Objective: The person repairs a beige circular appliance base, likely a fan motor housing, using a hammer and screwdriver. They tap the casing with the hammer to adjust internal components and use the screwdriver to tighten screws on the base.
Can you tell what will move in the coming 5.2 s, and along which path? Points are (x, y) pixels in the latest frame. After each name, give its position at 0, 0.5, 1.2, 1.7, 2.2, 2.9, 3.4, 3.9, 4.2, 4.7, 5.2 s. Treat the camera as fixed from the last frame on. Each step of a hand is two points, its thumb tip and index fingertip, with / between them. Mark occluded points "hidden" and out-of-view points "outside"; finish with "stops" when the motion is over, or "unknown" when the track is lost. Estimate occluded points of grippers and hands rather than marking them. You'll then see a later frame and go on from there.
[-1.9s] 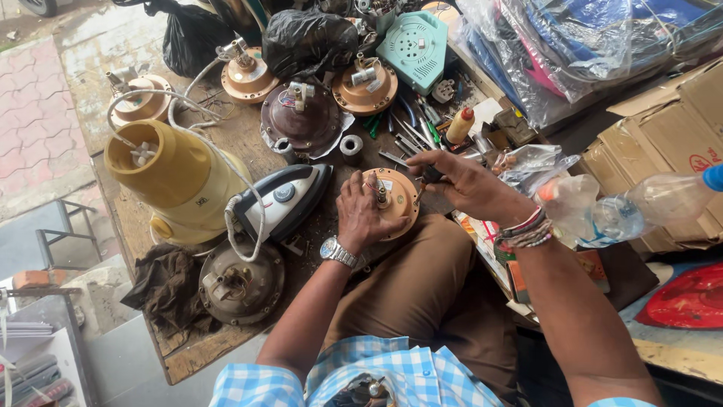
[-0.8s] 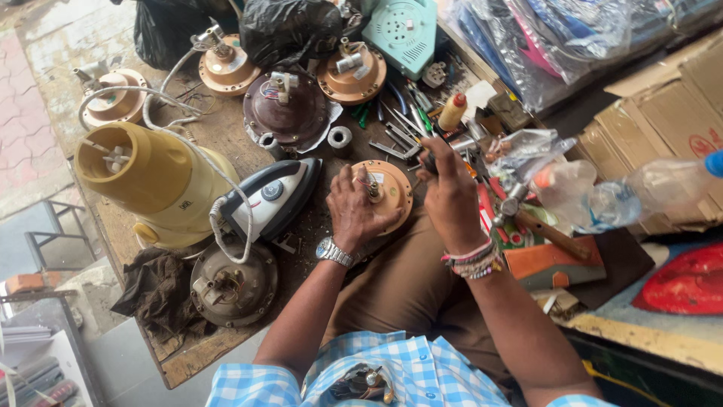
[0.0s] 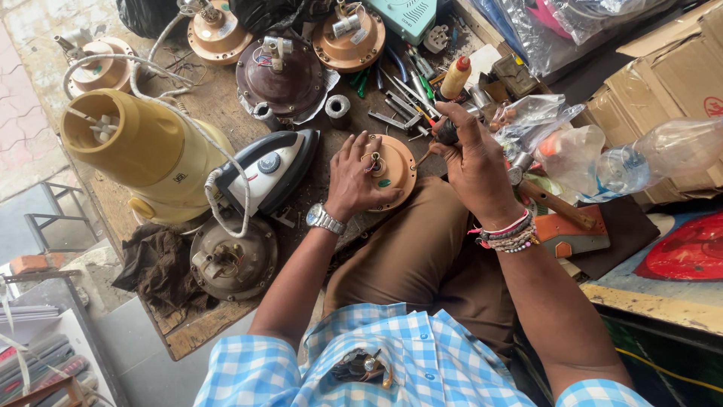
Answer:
black-handled screwdriver: (436, 144) (438, 138) (438, 119) (428, 140) (428, 142) (427, 142) (428, 141) (426, 144) (426, 142) (422, 145) (426, 141)
right hand: (433, 144)/(441, 103) (427, 139)/(454, 93) (427, 111)/(455, 63) (417, 140)/(422, 89) (427, 149)/(423, 105) (423, 146)/(420, 106) (419, 149)/(419, 102) (413, 153)/(412, 110) (421, 151)/(421, 106) (418, 154)/(406, 127) (416, 140)/(429, 98)

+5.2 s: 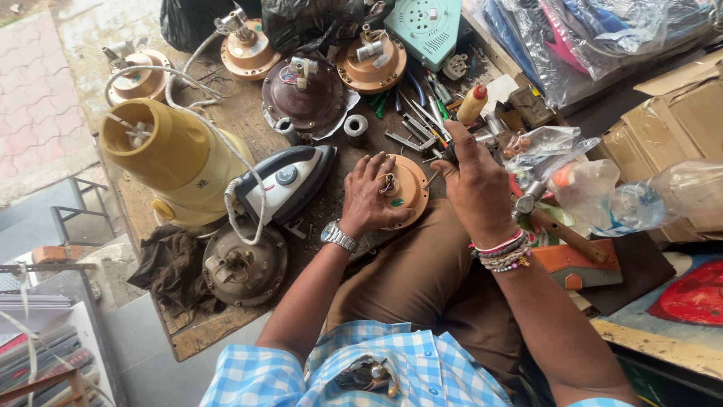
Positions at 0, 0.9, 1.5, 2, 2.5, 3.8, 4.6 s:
black-handled screwdriver: (444, 164) (443, 165) (440, 164) (452, 163) (464, 163) (440, 143) (444, 140)
left hand: (409, 215)/(391, 158) (408, 215)/(391, 159) (409, 215)/(393, 160) (412, 215)/(393, 162) (403, 211)/(368, 156) (409, 207)/(390, 153) (409, 208)/(390, 153)
right hand: (434, 162)/(449, 123) (448, 170)/(436, 141) (438, 173)/(427, 144) (445, 159)/(461, 128) (458, 167)/(475, 132) (431, 148)/(429, 109) (432, 148)/(434, 103)

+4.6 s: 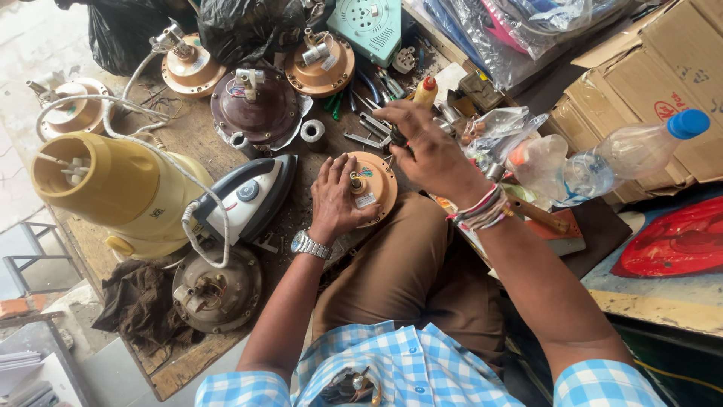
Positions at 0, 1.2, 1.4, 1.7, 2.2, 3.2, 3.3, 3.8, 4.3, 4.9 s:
black-handled screwdriver: (396, 142) (403, 144) (401, 144) (406, 145) (411, 137) (406, 140) (405, 139) (403, 141) (408, 140) (425, 163)
right hand: (387, 151)/(381, 107) (402, 146)/(397, 111) (404, 147)/(394, 114) (410, 151)/(398, 132) (401, 134)/(411, 92) (399, 141)/(399, 102) (397, 144)/(396, 107) (402, 140)/(393, 111) (407, 138)/(408, 110) (420, 165)/(420, 126)

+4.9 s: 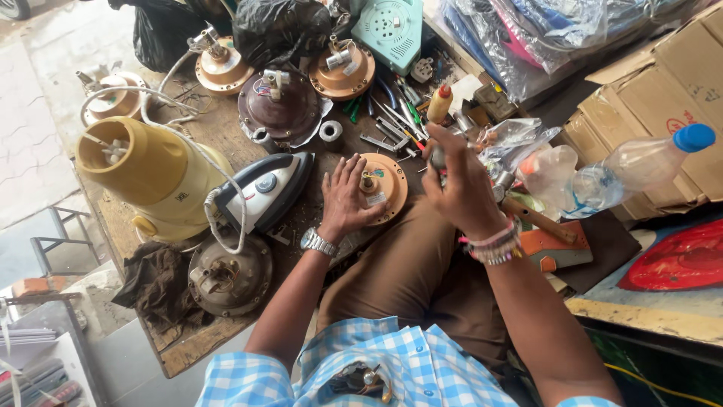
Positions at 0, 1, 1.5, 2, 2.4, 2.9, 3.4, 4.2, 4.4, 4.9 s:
black-handled screwdriver: (435, 164) (401, 206) (403, 216) (433, 135) (418, 136) (417, 137) (411, 136) (412, 131) (412, 134) (414, 136)
left hand: (385, 203)/(362, 156) (360, 148)/(387, 157) (388, 196)/(369, 144) (383, 166)/(379, 153) (383, 168)/(381, 154) (384, 171)/(387, 160) (383, 171)/(388, 160) (380, 170)/(386, 159) (380, 171)/(384, 158) (377, 168)/(380, 156)
right hand: (431, 166)/(433, 128) (403, 224)/(391, 192) (393, 229)/(397, 194) (469, 98)/(459, 106) (434, 102)/(422, 115) (425, 106)/(423, 130) (414, 116)/(413, 136) (418, 108)/(409, 120) (414, 98)/(412, 114) (413, 95)/(412, 110)

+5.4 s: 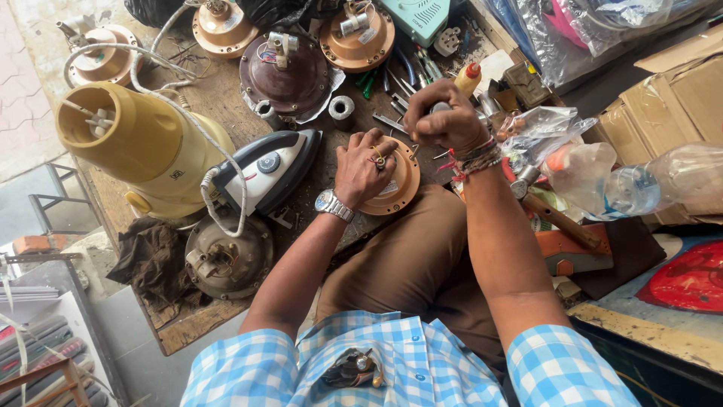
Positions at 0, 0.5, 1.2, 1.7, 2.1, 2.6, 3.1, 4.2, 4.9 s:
black-handled screwdriver: (425, 135) (430, 131) (436, 140) (452, 147) (442, 162) (448, 139) (450, 136) (443, 134) (436, 139)
left hand: (391, 160)/(395, 146) (393, 165)/(402, 154) (393, 167)/(399, 153) (387, 168)/(350, 137) (381, 164)/(381, 142) (390, 156)/(387, 138) (393, 153)/(391, 134) (394, 156)/(391, 133) (397, 156)/(395, 139)
right hand: (427, 124)/(418, 129) (445, 123)/(435, 137) (446, 95)/(442, 109) (465, 100)/(463, 120) (461, 118)/(455, 134) (474, 100)/(461, 99) (475, 95)/(462, 98) (458, 100)/(452, 118) (450, 98)/(441, 109)

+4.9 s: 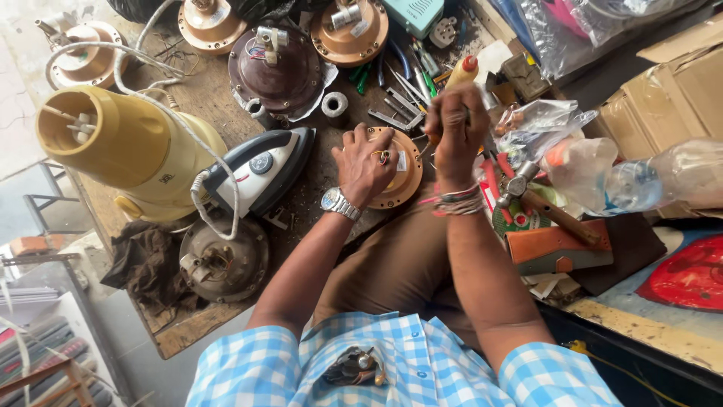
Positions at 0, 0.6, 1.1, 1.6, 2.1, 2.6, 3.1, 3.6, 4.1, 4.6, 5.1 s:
black-handled screwdriver: (435, 136) (434, 139) (456, 144) (443, 145) (432, 142) (425, 135) (429, 138) (421, 138) (425, 137) (445, 134) (443, 151)
left hand: (393, 150)/(391, 132) (390, 155)/(389, 128) (391, 160)/(343, 127) (389, 157)/(387, 134) (393, 158)/(390, 136) (393, 159)/(387, 137) (394, 161)/(384, 137) (390, 161)/(385, 132) (392, 163)/(385, 134) (388, 157)/(358, 128) (385, 156)/(382, 127)
right hand: (450, 92)/(440, 103) (447, 92)/(443, 111) (477, 92)/(473, 113) (457, 106)/(455, 120) (435, 120)/(431, 131) (420, 117)/(412, 124) (415, 117)/(417, 124) (425, 97)/(414, 111) (423, 105)/(422, 115) (472, 83)/(467, 102) (461, 113)/(455, 125)

